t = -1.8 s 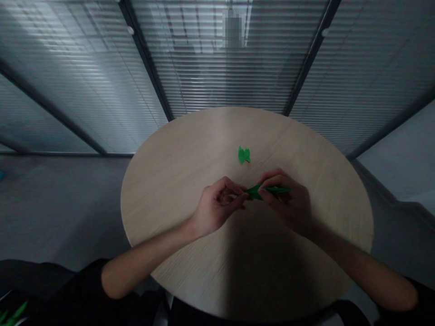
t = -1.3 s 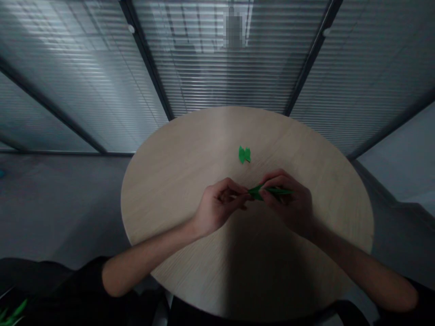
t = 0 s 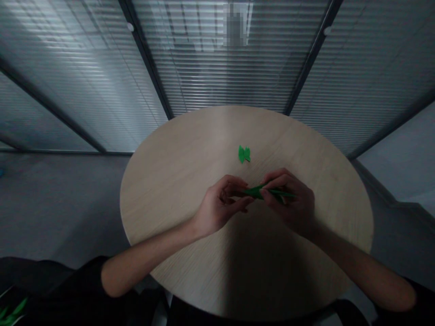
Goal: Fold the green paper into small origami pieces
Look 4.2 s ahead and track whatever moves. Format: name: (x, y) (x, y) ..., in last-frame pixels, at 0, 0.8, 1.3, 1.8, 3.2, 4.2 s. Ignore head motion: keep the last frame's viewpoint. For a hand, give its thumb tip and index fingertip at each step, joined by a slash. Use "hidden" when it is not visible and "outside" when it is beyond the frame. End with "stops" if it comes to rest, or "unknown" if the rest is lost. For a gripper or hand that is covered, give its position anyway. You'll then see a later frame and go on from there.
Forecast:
left hand: (254, 201)/(245, 190) (251, 195)/(254, 198) (249, 195)/(254, 198) (253, 201)/(257, 196) (252, 200)/(255, 201) (251, 201)/(245, 207)
right hand: (262, 191)/(266, 194) (263, 189)/(266, 191) (263, 190)/(266, 192) (261, 191)/(265, 192) (257, 192)/(262, 188) (252, 195)/(259, 201)

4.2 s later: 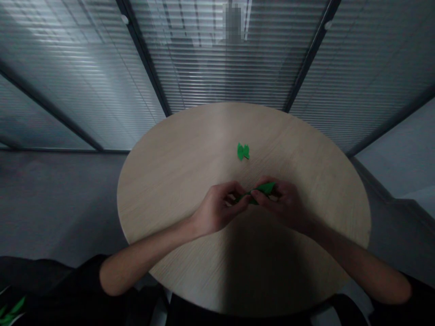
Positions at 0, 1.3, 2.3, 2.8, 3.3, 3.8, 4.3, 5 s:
green folded origami paper: (256, 193) (256, 191) (250, 190) (249, 186) (250, 189) (252, 189) (248, 192) (252, 187)
left hand: (250, 198)/(244, 204) (250, 197)/(247, 203) (246, 194)/(245, 199) (246, 189)/(244, 197) (250, 201)/(245, 175) (250, 201)/(250, 190) (250, 202)/(256, 188) (245, 198)/(248, 183)
right hand: (251, 192)/(258, 199) (251, 193)/(254, 195) (248, 198)/(248, 196) (254, 192)/(251, 180) (254, 194)/(256, 179) (253, 194)/(259, 182) (253, 194)/(259, 185) (255, 192)/(260, 181)

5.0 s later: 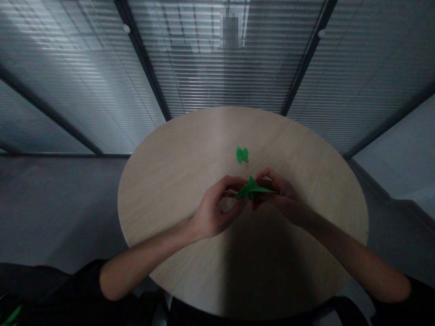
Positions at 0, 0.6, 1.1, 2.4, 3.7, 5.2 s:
green folded origami paper: (251, 189) (250, 191) (247, 198) (242, 196) (239, 197) (236, 194)
left hand: (245, 200)/(247, 186) (247, 206)/(248, 187) (247, 205)/(253, 200) (242, 199)/(244, 196) (248, 203)/(244, 198) (242, 194)/(235, 192)
right hand: (254, 195)/(258, 184) (251, 198)/(255, 187) (250, 202)/(256, 193) (248, 198)/(253, 188) (252, 199)/(254, 199) (250, 197)/(248, 194)

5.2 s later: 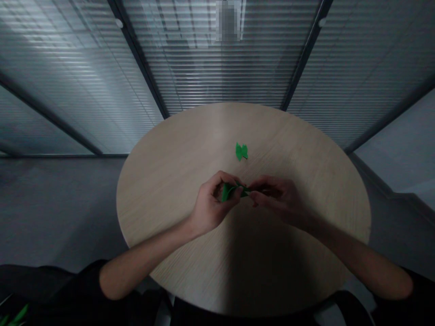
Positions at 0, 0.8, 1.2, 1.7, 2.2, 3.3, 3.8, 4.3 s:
green folded origami paper: (236, 191) (236, 192) (236, 192) (237, 193) (239, 195) (241, 198) (242, 199) (246, 194)
left hand: (241, 191)/(234, 190) (242, 190)/(235, 191) (243, 191)/(236, 192) (244, 197)/(239, 193) (244, 197)/(240, 193) (242, 205)/(244, 190) (243, 207)/(247, 188) (245, 206)/(247, 171)

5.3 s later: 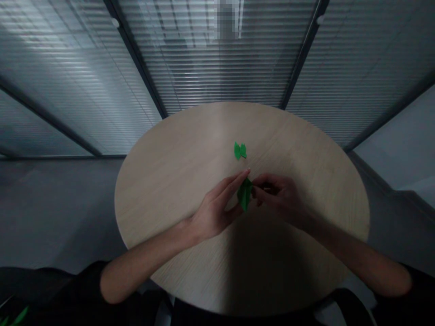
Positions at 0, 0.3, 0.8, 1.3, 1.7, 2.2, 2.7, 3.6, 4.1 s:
green folded origami paper: (245, 193) (248, 193) (251, 193) (248, 191) (240, 182) (241, 190) (245, 190) (246, 187) (248, 187)
left hand: (244, 204)/(250, 173) (246, 204)/(252, 172) (248, 206)/(255, 173) (250, 210)/(251, 170) (229, 182)/(238, 181) (236, 186)/(232, 175) (237, 203)/(248, 189) (241, 194)/(248, 192) (242, 193)/(244, 189)

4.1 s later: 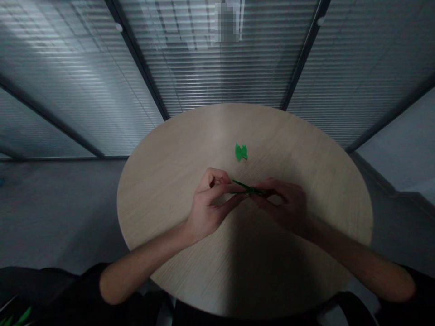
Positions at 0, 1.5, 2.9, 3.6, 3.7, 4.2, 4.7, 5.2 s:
left hand: (244, 195)/(245, 191) (242, 193)/(240, 184) (242, 197)/(242, 196) (240, 196)/(241, 196) (240, 196)/(241, 196) (239, 195)/(240, 195) (238, 191)/(236, 189) (230, 190)/(239, 188)
right hand: (250, 197)/(252, 192) (251, 197)/(250, 191) (250, 198)/(252, 196) (252, 198)/(252, 197) (253, 197)/(253, 197) (252, 196)/(252, 197) (251, 194)/(253, 194) (259, 187)/(253, 189)

